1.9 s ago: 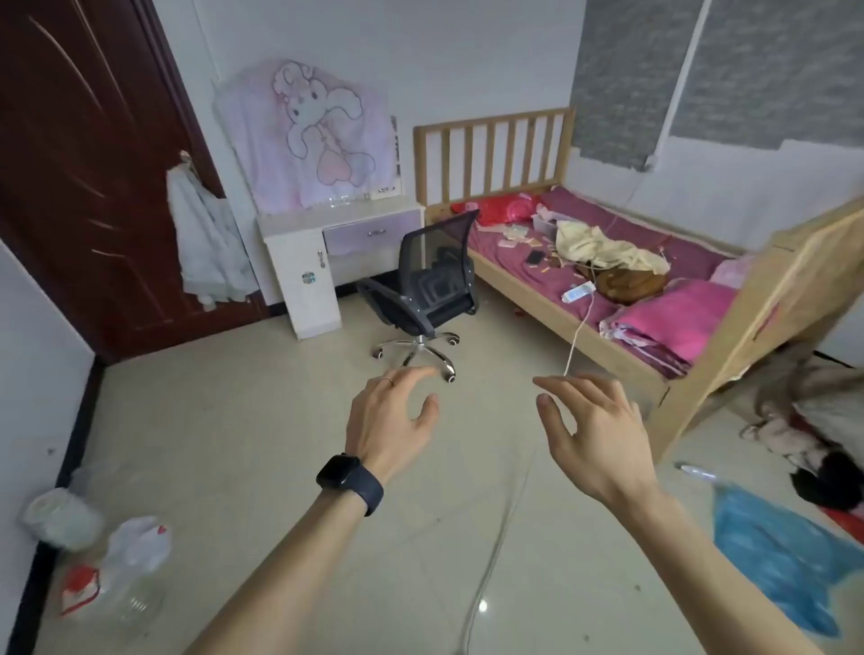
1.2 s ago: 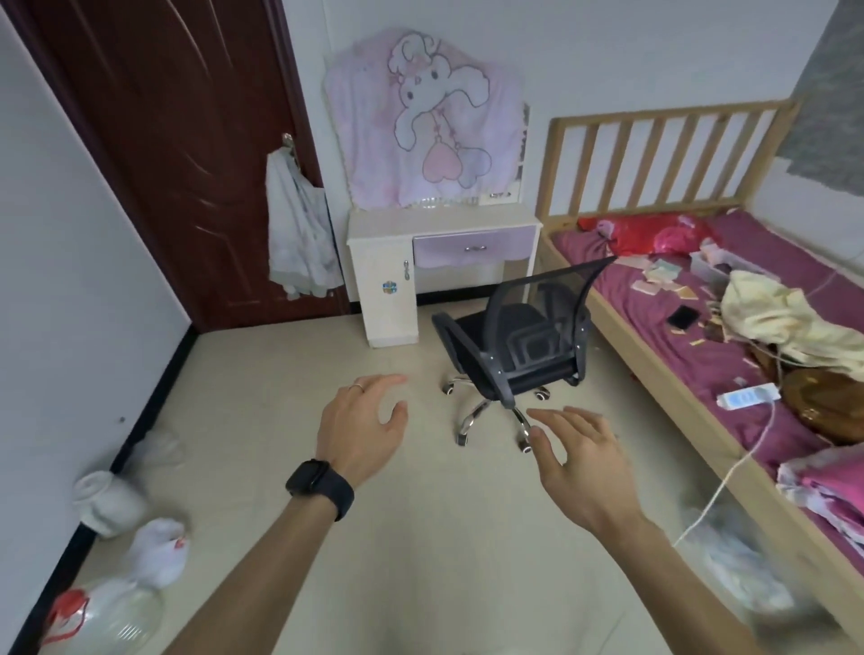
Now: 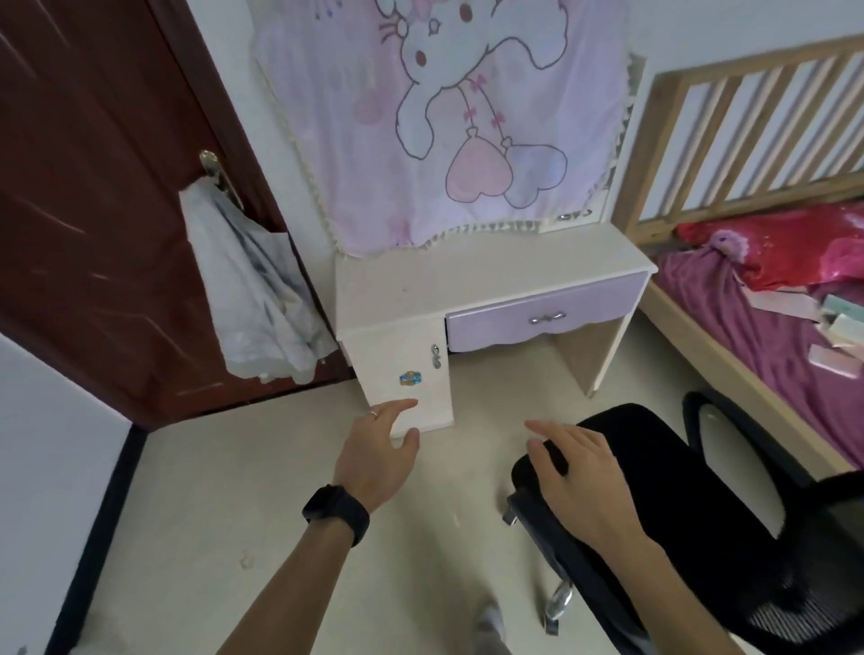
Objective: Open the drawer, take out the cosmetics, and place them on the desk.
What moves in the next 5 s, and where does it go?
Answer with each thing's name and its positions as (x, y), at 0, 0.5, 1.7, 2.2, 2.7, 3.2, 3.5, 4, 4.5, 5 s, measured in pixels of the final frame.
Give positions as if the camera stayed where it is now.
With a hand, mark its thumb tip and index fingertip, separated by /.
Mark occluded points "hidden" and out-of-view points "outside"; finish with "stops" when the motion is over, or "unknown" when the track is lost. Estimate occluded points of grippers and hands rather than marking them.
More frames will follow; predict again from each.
lilac-fronted desk drawer: (545, 313) (545, 313) (550, 312) (543, 331) (542, 322) (548, 321) (549, 335) (550, 337) (544, 343) (542, 352)
black rectangular compact with label: hidden hidden hidden (501, 311) (501, 311) (508, 329) (513, 339) (517, 324) (520, 287) (491, 276)
left hand: (413, 430)/(416, 401) (449, 308)/(459, 296) (499, 296)/(508, 285) (499, 294)/(509, 284) (500, 291)/(509, 282) (499, 327)/(522, 320) (504, 342)/(525, 332) (507, 328)/(524, 331) (510, 287)/(520, 278) (485, 276)/(487, 268)
right hand: (535, 444)/(527, 426) (506, 326)/(504, 320) (541, 319)/(538, 323) (550, 339)/(546, 342) (528, 327)/(563, 326) (528, 326)/(557, 327) (536, 341)/(569, 345) (536, 343)/(569, 348) (537, 349)/(562, 354) (538, 359)/(553, 362)

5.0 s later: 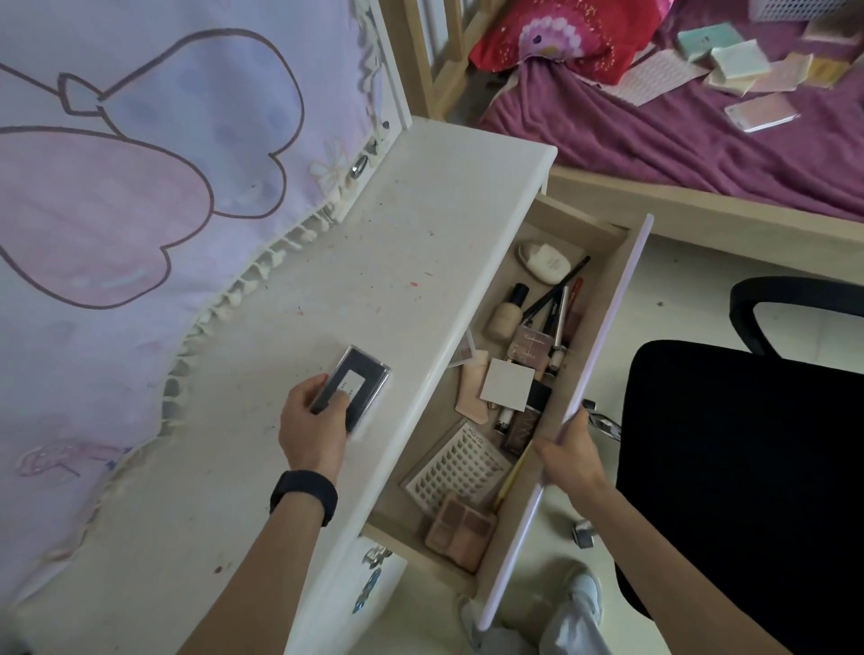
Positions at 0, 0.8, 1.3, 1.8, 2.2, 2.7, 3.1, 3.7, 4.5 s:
black rectangular compact with label: (351, 388) (359, 382) (363, 388) (326, 419) (158, 528) (129, 544) (129, 546) (102, 559) (101, 565)
silver square compact: (508, 384) (508, 384) (502, 380) (482, 394) (263, 452) (170, 480) (162, 474) (156, 469) (156, 469)
peach makeup palette: (460, 532) (460, 532) (460, 532) (460, 532) (460, 532) hidden hidden hidden (486, 519)
left hand: (339, 393)/(327, 376) (356, 393)/(330, 373) (370, 410)/(328, 379) (332, 443)/(295, 411) (148, 558)/(114, 529) (120, 576)/(80, 544) (120, 583)/(85, 545) (141, 602)/(90, 559) (460, 549)/(456, 491)
right hand: (544, 444)/(559, 420) (533, 437)/(562, 421) (499, 405)/(504, 380) (461, 435)/(467, 376) (241, 440)/(237, 453) (146, 476)/(169, 459) (151, 468)/(187, 459) (194, 478)/(206, 469) (525, 484)/(532, 482)

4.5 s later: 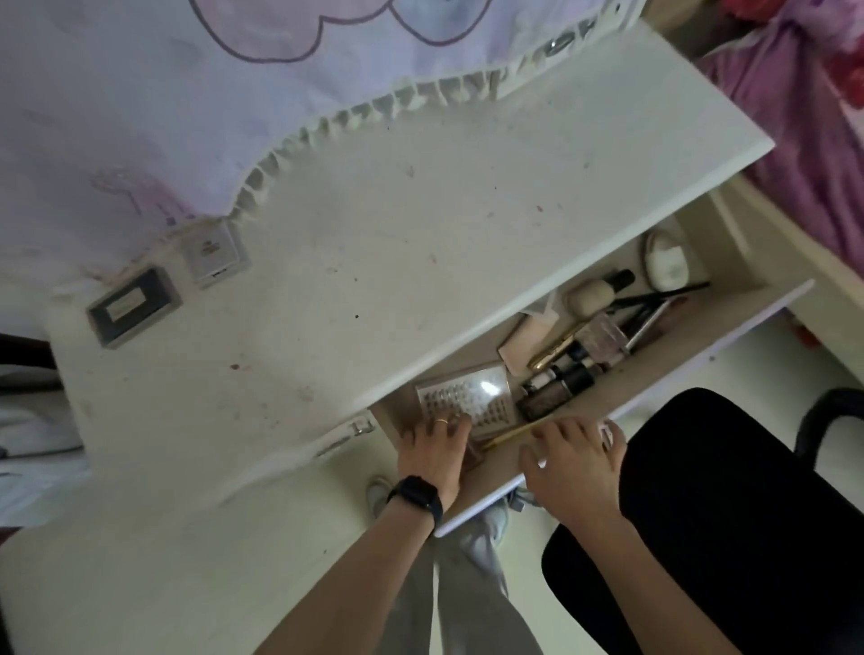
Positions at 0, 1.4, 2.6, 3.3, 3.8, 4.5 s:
peach makeup palette: (467, 452) (473, 406) (250, 313) (243, 311) stops
square foundation bottle with black cap: (555, 392) (543, 407) (311, 251) (323, 171) (290, 152) (283, 152)
left hand: (439, 465)/(460, 418) (474, 402)/(467, 377) (252, 314)/(249, 282) (238, 277)/(221, 239) (241, 276)/(221, 239) (307, 302)/(304, 272)
right hand: (531, 448)/(536, 450) (561, 409)/(553, 377) (312, 279)/(313, 248) (310, 211)/(330, 187) (284, 185)/(309, 177) (410, 352)/(411, 331)

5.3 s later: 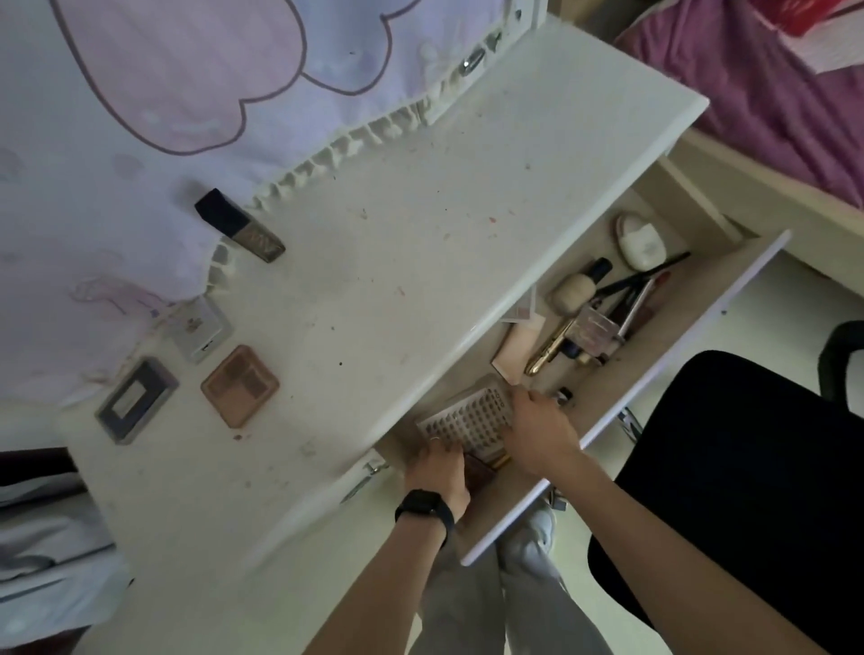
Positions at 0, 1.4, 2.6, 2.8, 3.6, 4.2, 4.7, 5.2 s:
nine-pan eyeshadow palette: (473, 471) (431, 213) (413, 247) (356, 328) (160, 468) (147, 475) stops
clear false eyelash tray: (468, 419) (553, 145) (519, 94) stops
peach cosmetic tube: (518, 347) (518, 347) (518, 347) (518, 347) (518, 347) (518, 347) (523, 338) (537, 369)
left hand: (453, 479)/(455, 446) (425, 199)/(421, 204) (398, 234)/(389, 224) (331, 318)/(323, 303) (162, 466)/(114, 461) (350, 467)/(331, 423) (536, 392)/(529, 356) (527, 397)/(517, 381)
right hand: (507, 427)/(513, 394) (594, 106)/(603, 117) (469, 238)/(467, 194) (419, 336)/(418, 307) (331, 390)/(342, 349) (417, 431)/(408, 411) (580, 432)/(583, 432) (584, 411)/(581, 414)

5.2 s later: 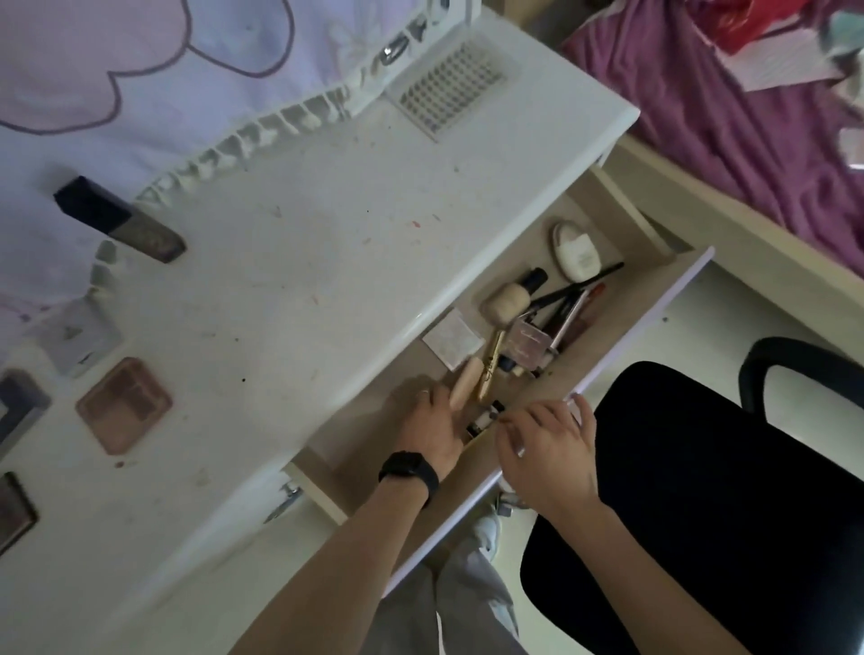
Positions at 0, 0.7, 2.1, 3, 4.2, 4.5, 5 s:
peach cosmetic tube: (466, 384) (355, 429) outside (159, 261) (145, 255) stops
translucent square compact: (452, 339) (444, 347) (45, 572) stops
yellow makeup brush: (423, 478) (423, 478) (423, 478) (423, 478) (423, 478) (465, 446) (469, 453)
left hand: (456, 413)/(447, 395) (340, 444)/(336, 421) outside (147, 257)/(125, 221) (278, 400)/(282, 381) (454, 465)/(460, 445) (458, 458)/(470, 455)
right hand: (509, 429)/(507, 432) (450, 369)/(483, 330) (19, 555)/(38, 518) (200, 271)/(200, 259) (348, 423)/(337, 408) (519, 455)/(515, 445) (519, 440)/(518, 437)

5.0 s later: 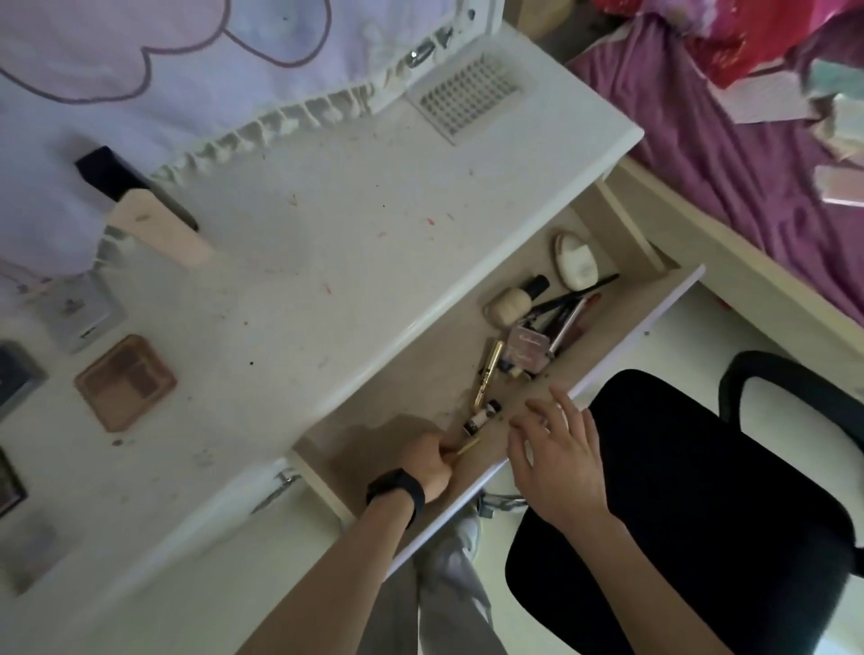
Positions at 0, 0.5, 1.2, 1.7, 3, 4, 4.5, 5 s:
yellow makeup brush: (462, 450) (426, 436) (386, 453) (241, 370) (235, 364) stops
slim gold tube: (487, 373) (487, 373) (459, 396) (436, 414) (233, 195) (261, 186) stops
small vial with black cap: (482, 416) (482, 416) (452, 442) (407, 414) hidden (237, 187) stops
left hand: (454, 452)/(464, 450) (419, 440)/(429, 437) (387, 451)/(398, 434) (229, 337)/(207, 331) (170, 315)/(170, 282) (253, 344)/(254, 306) (510, 381)/(498, 357) (527, 356)/(511, 349)
right hand: (517, 435)/(515, 433) (483, 425)/(474, 389) (459, 419)/(461, 413) (411, 417)/(416, 412) (200, 210)/(214, 179) (393, 383)/(389, 366) (546, 409)/(556, 394) (543, 407)/(549, 394)

